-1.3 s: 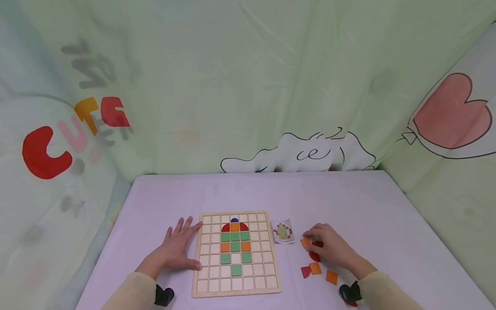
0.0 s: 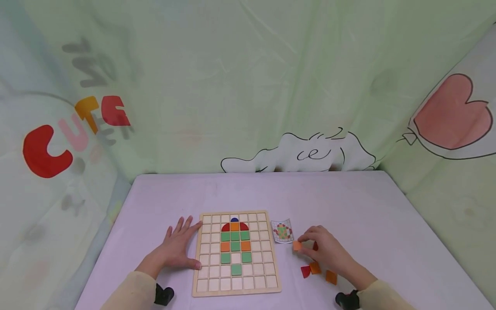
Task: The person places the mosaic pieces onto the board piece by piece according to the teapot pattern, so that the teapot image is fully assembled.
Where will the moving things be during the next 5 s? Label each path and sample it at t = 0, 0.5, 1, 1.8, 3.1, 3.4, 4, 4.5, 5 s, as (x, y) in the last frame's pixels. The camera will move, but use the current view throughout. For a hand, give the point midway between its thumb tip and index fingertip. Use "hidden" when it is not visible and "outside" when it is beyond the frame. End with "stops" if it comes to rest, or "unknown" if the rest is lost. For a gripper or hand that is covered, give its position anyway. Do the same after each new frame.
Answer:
orange square tile: (297, 246) (265, 264) (250, 270) stops
right hand: (308, 248) (277, 265) (260, 271) (258, 271) (284, 259) (312, 258) (342, 270) (342, 278) (344, 278)

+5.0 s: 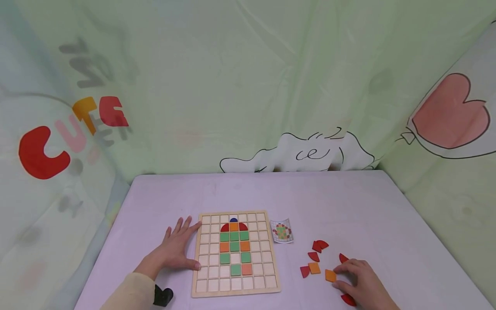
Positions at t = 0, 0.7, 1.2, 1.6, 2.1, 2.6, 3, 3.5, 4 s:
orange square tile: (330, 276) (310, 266) (270, 268) (244, 270) (230, 270) (226, 270) stops
right hand: (343, 277) (322, 266) (281, 266) (256, 269) (245, 269) (240, 271) stops

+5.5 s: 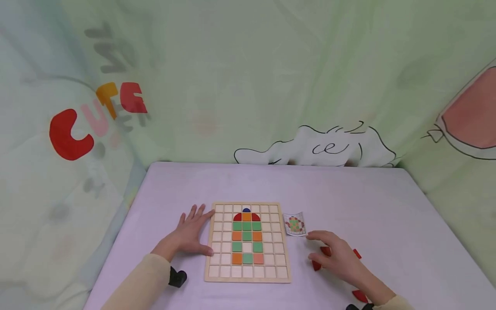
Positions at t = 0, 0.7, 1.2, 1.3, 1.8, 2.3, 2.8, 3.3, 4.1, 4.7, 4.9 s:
orange square tile: hidden (326, 263) (327, 263) (327, 263) (317, 257) (288, 250) (266, 249) (252, 247) (247, 247) stops
right hand: (317, 247) (337, 264) (338, 266) (338, 266) (329, 258) (300, 251) (277, 249) (265, 247) stops

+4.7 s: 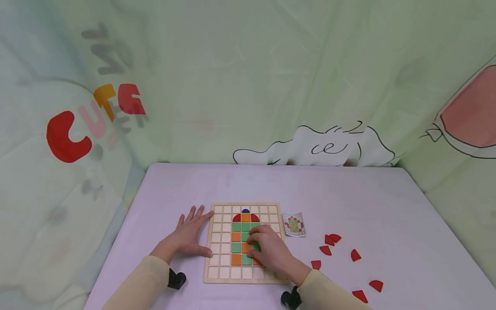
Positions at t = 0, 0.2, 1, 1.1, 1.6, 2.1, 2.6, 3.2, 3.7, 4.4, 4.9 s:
red quarter-circle tile: (316, 264) (316, 264) (316, 264) (316, 264) (316, 264) (315, 263) (317, 263) (314, 261) (295, 243) (269, 227) (266, 227)
right hand: (258, 249) (260, 249) (319, 246) (325, 246) (327, 263) (325, 267) (325, 266) (323, 264) (305, 244) (279, 228) (276, 228)

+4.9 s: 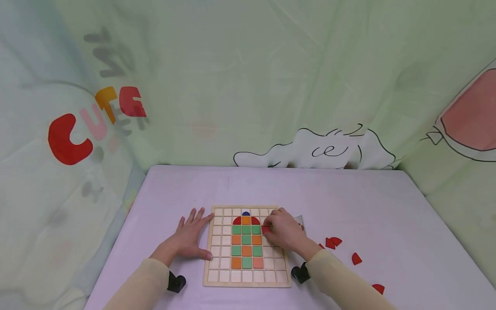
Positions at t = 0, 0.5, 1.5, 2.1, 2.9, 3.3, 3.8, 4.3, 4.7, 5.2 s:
red quarter-circle tile: (336, 241) (336, 241) (336, 241) (336, 241) (336, 241) (337, 242) (334, 249) (334, 250) (326, 246) (296, 240)
right hand: (276, 231) (276, 231) (298, 227) (342, 233) (363, 248) (353, 246) (347, 251) (344, 252) (336, 248) (308, 242)

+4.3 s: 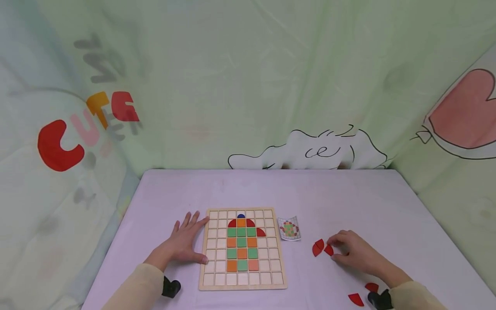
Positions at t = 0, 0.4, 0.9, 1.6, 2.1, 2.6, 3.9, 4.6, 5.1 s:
red quarter-circle tile: (329, 250) (320, 246) (291, 241) (273, 242) stops
right hand: (339, 251) (330, 248) (303, 243) (284, 241) (283, 242) (285, 242) (322, 240) (325, 254) (328, 248)

